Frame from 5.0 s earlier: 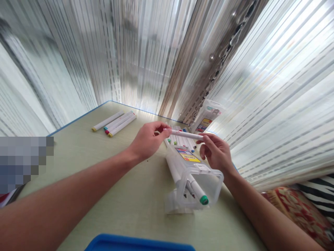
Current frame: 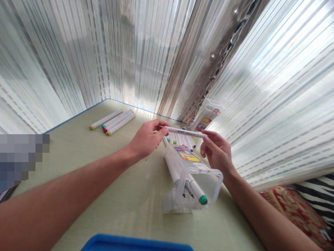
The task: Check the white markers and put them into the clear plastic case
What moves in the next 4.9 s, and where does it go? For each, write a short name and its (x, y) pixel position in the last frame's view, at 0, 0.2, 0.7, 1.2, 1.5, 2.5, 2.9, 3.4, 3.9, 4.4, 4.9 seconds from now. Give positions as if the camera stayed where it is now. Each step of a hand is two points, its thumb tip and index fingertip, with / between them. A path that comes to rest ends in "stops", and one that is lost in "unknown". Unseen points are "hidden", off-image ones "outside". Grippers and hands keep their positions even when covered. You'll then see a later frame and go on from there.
white marker with pink cap: (186, 132) (186, 132) (184, 134) (187, 136) (185, 132) (176, 129) (178, 131) stops
left hand: (168, 130)/(171, 128) (169, 130)/(171, 128) (181, 134)/(179, 128) (185, 135)/(185, 129) (180, 129)/(178, 126) (157, 123)/(161, 123) (160, 121)/(161, 122) (165, 123)/(164, 124) (166, 124)/(164, 122) (165, 123)/(165, 123) (162, 120)/(165, 122)
right hand: (203, 137)/(202, 134) (203, 137)/(202, 134) (193, 143)/(192, 139) (191, 145)/(191, 140) (193, 144)/(193, 140) (196, 144)/(194, 138) (197, 143)/(194, 136) stops

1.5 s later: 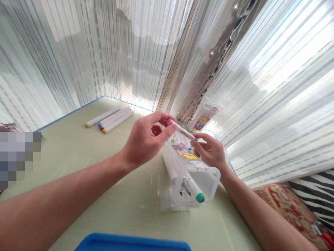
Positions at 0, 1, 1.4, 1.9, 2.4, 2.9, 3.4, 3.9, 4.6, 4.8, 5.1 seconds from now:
white marker with pink cap: (183, 130) (174, 127) (176, 129) (179, 130) (180, 128) (180, 131) (178, 129) (180, 131) stops
left hand: (178, 127)/(176, 124) (155, 121)/(159, 121) (157, 119)/(159, 120) (163, 121)/(162, 122) (164, 122)/(162, 120) (163, 121)/(163, 121) (160, 118)/(163, 120) (162, 118)/(162, 124) (163, 123)/(163, 126) (165, 121)/(162, 126) (166, 120)/(161, 128)
right hand: (191, 142)/(191, 139) (194, 142)/(192, 136) (195, 141)/(192, 135) (194, 143)/(193, 133) (194, 144)/(194, 135) (194, 143)/(194, 135) (195, 143)/(194, 134) (196, 142)/(195, 134) (198, 141)/(197, 134) stops

